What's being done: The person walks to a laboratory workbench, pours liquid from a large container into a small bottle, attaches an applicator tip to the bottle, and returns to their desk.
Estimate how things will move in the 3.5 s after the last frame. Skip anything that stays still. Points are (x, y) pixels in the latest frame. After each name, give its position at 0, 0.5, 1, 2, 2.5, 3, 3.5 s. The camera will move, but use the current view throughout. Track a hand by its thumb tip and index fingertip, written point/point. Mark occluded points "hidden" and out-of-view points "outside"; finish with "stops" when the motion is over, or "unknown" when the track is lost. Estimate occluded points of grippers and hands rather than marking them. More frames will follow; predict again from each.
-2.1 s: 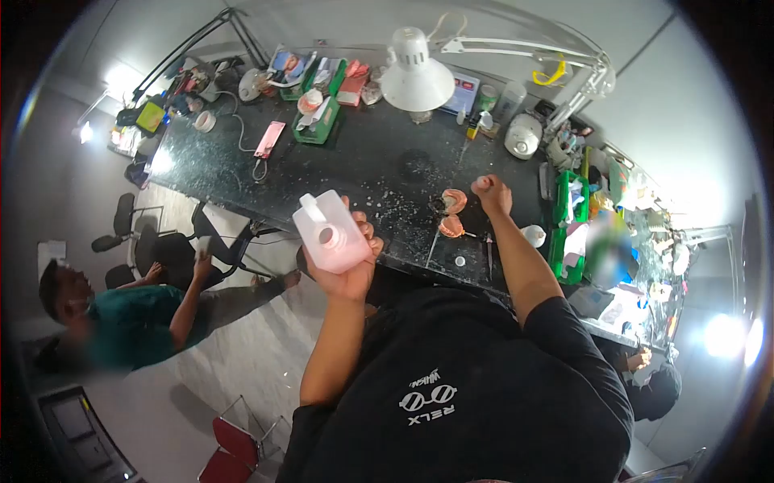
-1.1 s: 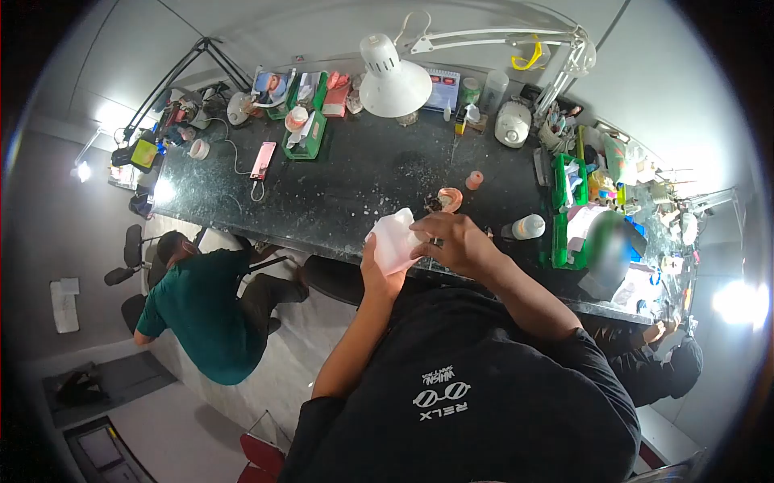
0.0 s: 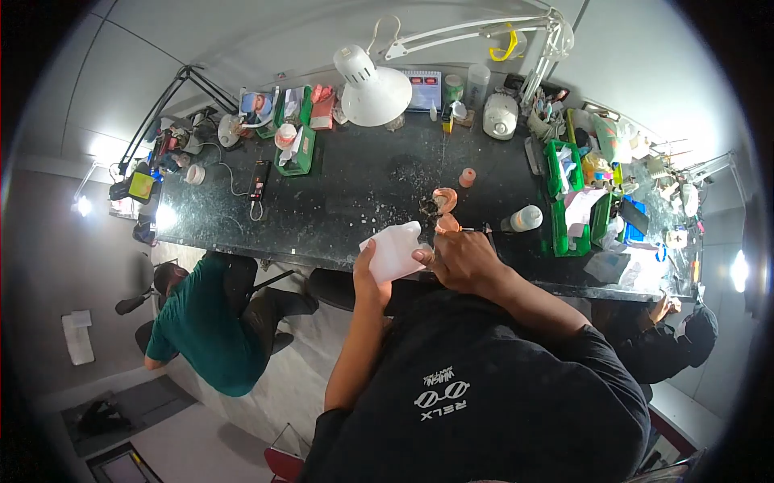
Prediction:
translucent plastic jug with pink contents: (394, 252) (401, 264) (397, 264) (398, 248) (392, 220) (350, 136) (351, 131)
white screw cap: hidden (425, 263) (422, 267) (427, 238) hidden hidden hidden
left hand: (368, 240)/(384, 230) (376, 250)/(391, 242) (369, 249)/(384, 240) (375, 244)/(379, 234) (396, 238)/(381, 216) (369, 155)/(335, 148) (421, 212)/(417, 216)
right hand: (423, 257)/(439, 247) (426, 268)/(428, 254) (420, 278)/(434, 267) (413, 241)/(435, 240) (427, 238)/(436, 220) (458, 252)/(467, 241) (446, 242)/(453, 218)

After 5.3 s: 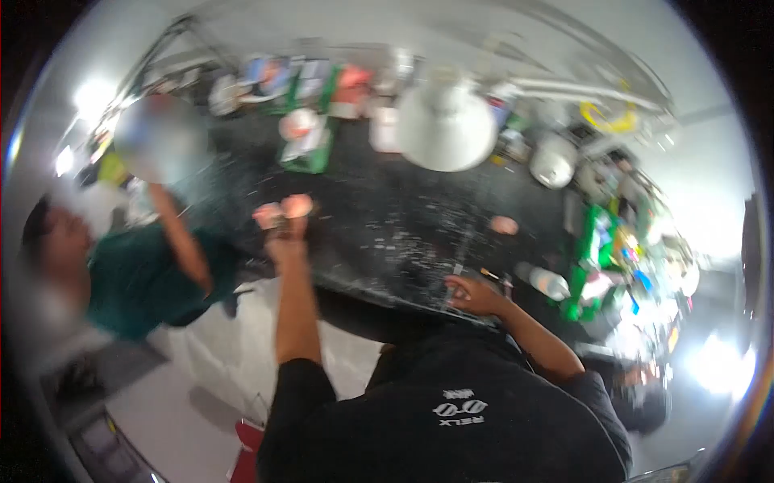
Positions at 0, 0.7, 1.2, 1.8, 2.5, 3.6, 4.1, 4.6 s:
translucent plastic jug with pink contents: (386, 129) (386, 129) (386, 129) (386, 129) (386, 129) (389, 122) (410, 253) (442, 300)
pink dental models on hinged articulator: (283, 214) (237, 191) (290, 229) (380, 214) (390, 203) (397, 209) stops
thin black brush with orange tip: (493, 277) (493, 277) (495, 277) (501, 273) (459, 296) (476, 277) (462, 275) (434, 291)
left hand: (277, 219)/(282, 213) (231, 199)/(232, 188) (289, 245)/(292, 234) (371, 230)/(375, 224) (381, 223)/(386, 225) (407, 133)/(374, 112) (415, 276)/(402, 245) (446, 316)/(442, 289)
right hand: (449, 300)/(450, 273) (497, 308)/(499, 295) (508, 296)/(511, 285) (511, 289)/(516, 286) (478, 306)/(479, 296) (484, 290)/(489, 288) (461, 285)/(471, 277) (454, 298)/(463, 297)

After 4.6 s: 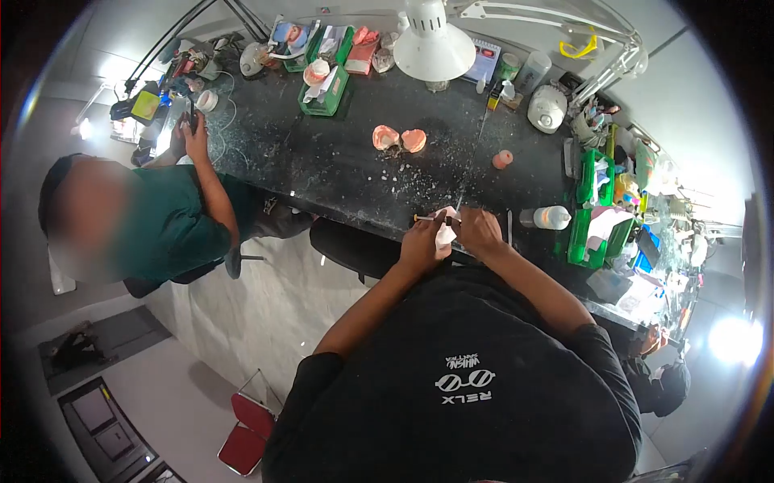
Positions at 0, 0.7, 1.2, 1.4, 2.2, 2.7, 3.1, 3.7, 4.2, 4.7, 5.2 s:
thin black brush with orange tip: (435, 219) (459, 195) (449, 199) (447, 199) (468, 197) (482, 197) (455, 202) (446, 201) (444, 215) (466, 193) (448, 203)
left hand: (447, 241)/(442, 209) (460, 239)/(454, 206) (459, 236)/(451, 201) (459, 233)/(451, 200) (459, 234)/(451, 202) (456, 234)/(449, 203) (455, 234)/(448, 202) (456, 236)/(449, 202) (449, 240)/(449, 218) (457, 228)/(449, 205) (447, 237)/(442, 215)
right hand: (454, 217)/(463, 219) (463, 203)/(474, 210) (459, 209)/(467, 213) (471, 211)/(470, 200) (473, 226)/(479, 217) (485, 220)/(493, 216) (469, 217)/(473, 211) (467, 210)/(470, 208) (465, 219)/(468, 221) (463, 207)/(473, 217) (444, 217)/(458, 222)

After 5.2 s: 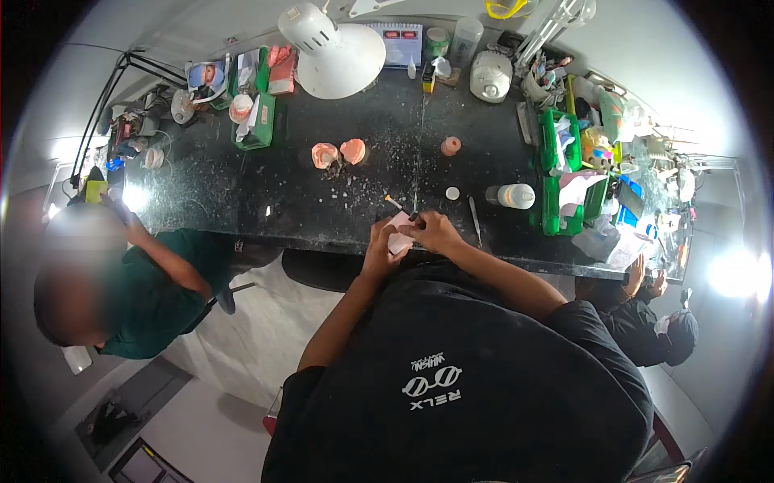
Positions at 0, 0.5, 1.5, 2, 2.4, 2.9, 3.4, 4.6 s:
translucent plastic jug with pink contents: (400, 233) (405, 205) (398, 134) (407, 165) (412, 165) (411, 165) (361, 115) (316, 101)
thin black brush with orange tip: (402, 209) (441, 183) (443, 164) (398, 158) (405, 164) (398, 167) (445, 136) (420, 234)
small pink bottle: (450, 146) (450, 146) (450, 146) (450, 146) (450, 146) (450, 146) (451, 147) (423, 228)
left hand: (409, 243)/(397, 224) (411, 217)/(390, 189) (394, 147)/(390, 117) (411, 177)/(407, 148) (413, 174)/(411, 147) (415, 174)/(410, 147) (366, 124)/(350, 106) (433, 242)/(431, 208)
right hand: (399, 226)/(417, 224) (443, 200)/(457, 189) (449, 185)/(457, 169) (422, 163)/(428, 156) (430, 173)/(429, 151) (427, 161)/(428, 159) (451, 147)/(464, 141) (441, 236)/(436, 219)

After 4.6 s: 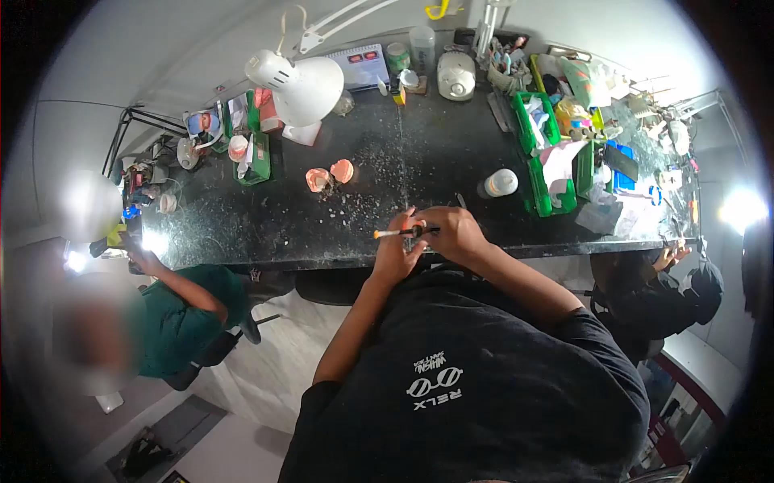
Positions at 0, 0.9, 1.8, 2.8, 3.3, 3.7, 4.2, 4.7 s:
thin black brush with orange tip: (403, 232) (488, 163) (453, 228) (491, 178) (484, 188) (467, 339) (470, 452) outside
small pink bottle: (412, 229) (416, 296) (399, 292) (407, 289) (393, 345) (398, 408) (415, 438) (498, 454)
white squeeze bottle with nozzle: (498, 184) (497, 189) (501, 187) (501, 189) (495, 206) (465, 344) (475, 448) outside
left hand: (422, 240)/(412, 207) (431, 289)/(414, 280) (415, 286)/(398, 277) (420, 286)/(402, 280) (408, 344)/(388, 340) (411, 411)/(394, 408) (428, 443)/(414, 439) (506, 462)/(502, 457)
right hand: (423, 230)/(416, 215) (503, 181)/(505, 169) (471, 227)/(472, 217) (498, 193)/(502, 166) (494, 205)/(501, 178) (466, 349)/(467, 325) (478, 454)/(471, 439) outside

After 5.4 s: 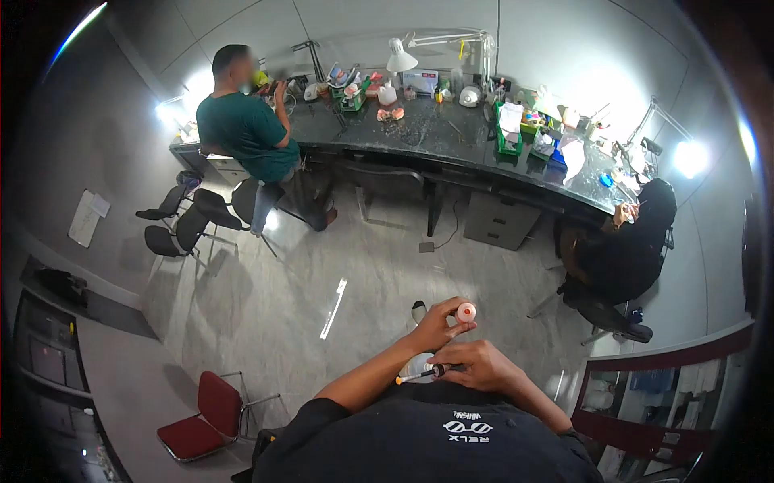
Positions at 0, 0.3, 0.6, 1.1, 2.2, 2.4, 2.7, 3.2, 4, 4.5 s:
thin black brush with orange tip: (422, 374) (419, 379) (419, 397) (398, 393) (405, 391) (407, 392) (409, 389) (411, 379) (451, 354) (532, 295)
small pink bottle: (466, 313) (465, 315) (463, 321) (459, 325) (470, 326) (472, 328) (474, 330) (471, 330) (461, 283) (441, 234)
white squeeze bottle with nozzle: (418, 368) (416, 372) (415, 376) (407, 379) (415, 378) (417, 380) (419, 381) (417, 381) (455, 351) (521, 299)
left hand: (474, 323)/(474, 306) (472, 328)/(472, 310) (471, 332)/(470, 313) (467, 336)/(467, 316) (475, 338)/(477, 317) (479, 341)/(480, 320) (479, 344)/(481, 323) (476, 343)/(479, 321) (472, 294)/(471, 280) (453, 242)/(451, 230)
right hand: (444, 375)/(434, 359) (448, 377)/(437, 363) (444, 383)/(433, 369) (424, 386)/(431, 375) (433, 384)/(439, 375) (434, 385)/(442, 378) (434, 385)/(442, 380) (433, 379)/(445, 376) (475, 358)/(483, 353) (539, 304)/(545, 307)

